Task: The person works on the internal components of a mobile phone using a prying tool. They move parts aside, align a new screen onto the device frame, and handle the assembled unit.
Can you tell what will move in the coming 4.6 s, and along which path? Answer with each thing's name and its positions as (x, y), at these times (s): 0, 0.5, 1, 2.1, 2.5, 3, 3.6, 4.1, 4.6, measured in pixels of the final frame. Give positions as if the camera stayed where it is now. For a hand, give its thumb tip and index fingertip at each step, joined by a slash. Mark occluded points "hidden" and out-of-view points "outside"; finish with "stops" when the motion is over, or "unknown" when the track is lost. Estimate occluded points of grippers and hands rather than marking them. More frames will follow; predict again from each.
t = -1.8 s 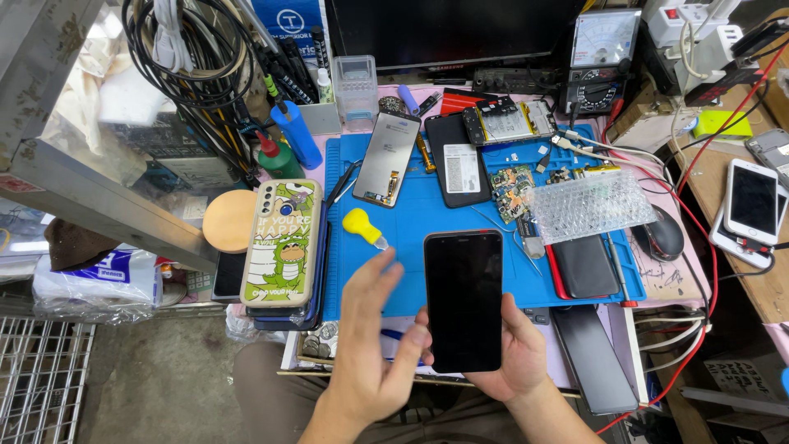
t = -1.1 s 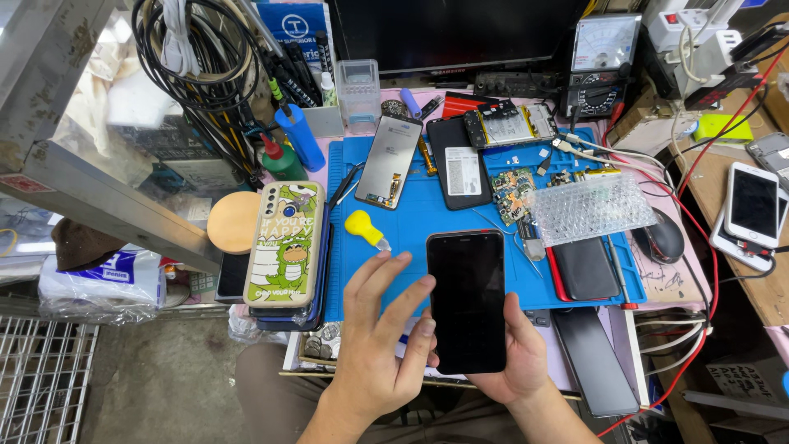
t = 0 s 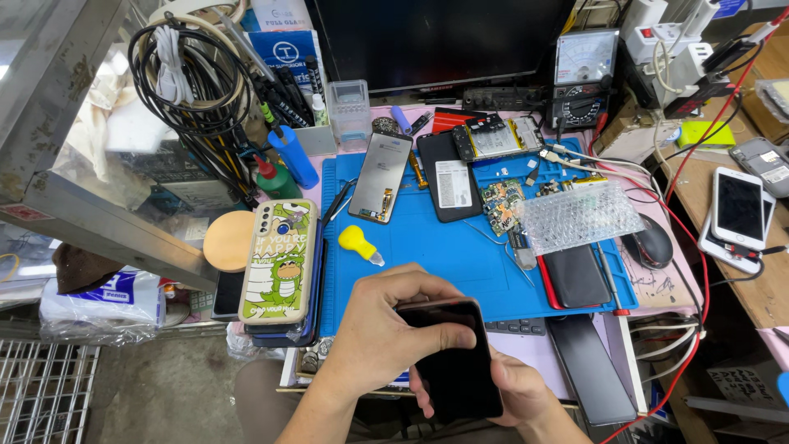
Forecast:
black-screened smartphone with pinkish frame: (452, 358) (477, 350) (481, 308) (471, 308) (467, 308) (483, 314) (469, 328) (462, 331) (424, 316)
left hand: (469, 338)/(461, 306) (499, 304)/(496, 258) (494, 293)/(486, 219) (472, 312)/(450, 217) (464, 322)/(451, 220) (466, 332)/(451, 225) (454, 293)/(447, 248) (446, 287)/(432, 251) (399, 289)/(376, 260)
right hand: (503, 362)/(422, 343) (533, 370)/(430, 324) (474, 340)/(460, 286) (475, 322)/(452, 293) (474, 331)/(453, 293) (513, 330)/(461, 300) (524, 333)/(444, 308) (522, 316)/(427, 315) (488, 344)/(479, 309)

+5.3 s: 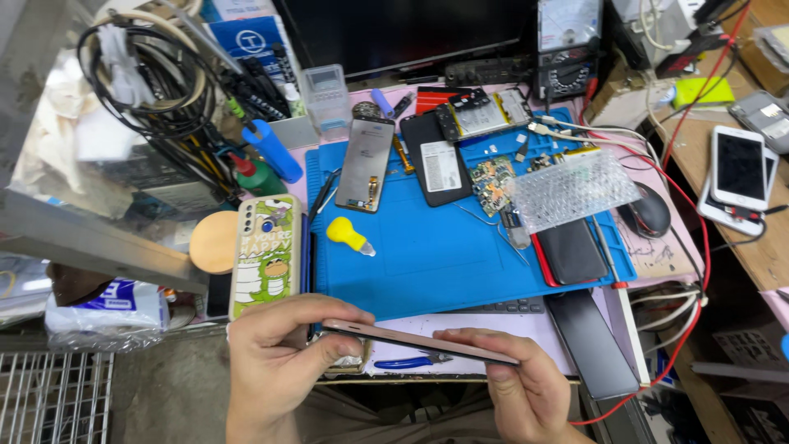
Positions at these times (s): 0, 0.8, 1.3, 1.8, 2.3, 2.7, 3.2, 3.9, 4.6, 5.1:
black-screened smartphone with pinkish frame: (419, 344) (402, 354) (435, 343) (428, 352) (414, 341) (412, 352) (428, 339) (422, 303) (426, 259) (426, 248)
left hand: (355, 340)/(352, 309) (387, 347)/(386, 314) (396, 349)/(385, 307) (384, 351)/(378, 316) (370, 318)/(370, 285) (398, 345)/(399, 314) (372, 302)/(385, 278) (393, 277)/(398, 284) (401, 283)/(413, 257) (413, 312)/(405, 241)
right hand: (495, 362)/(480, 337) (451, 361)/(448, 336) (482, 340)/(470, 321) (471, 353)/(458, 335) (452, 361)/(455, 336) (447, 365)/(445, 338) (475, 336)/(461, 313) (470, 312)/(441, 296) (470, 294)/(437, 279) (457, 305)/(454, 262)

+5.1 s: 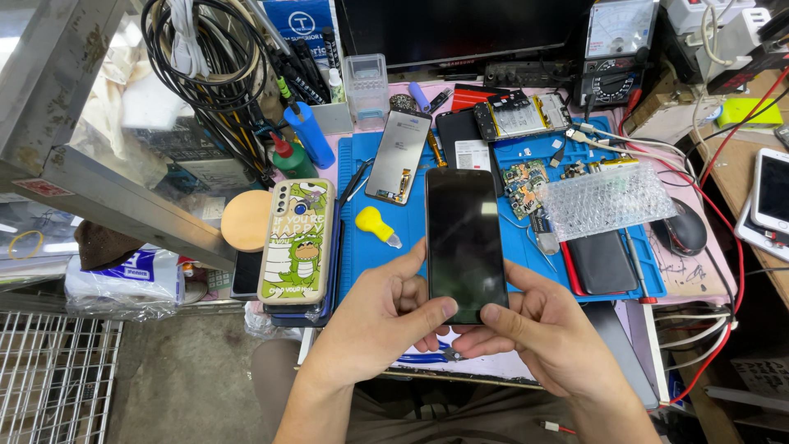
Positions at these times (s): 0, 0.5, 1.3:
black-screened smartphone with pinkish frame: (465, 247) (506, 270) (520, 295)
left hand: (452, 309)/(445, 238) (468, 344)/(458, 257) (551, 312)/(567, 247)
right hand: (491, 305)/(487, 263) (573, 288)/(481, 263) (577, 286)/(524, 256)

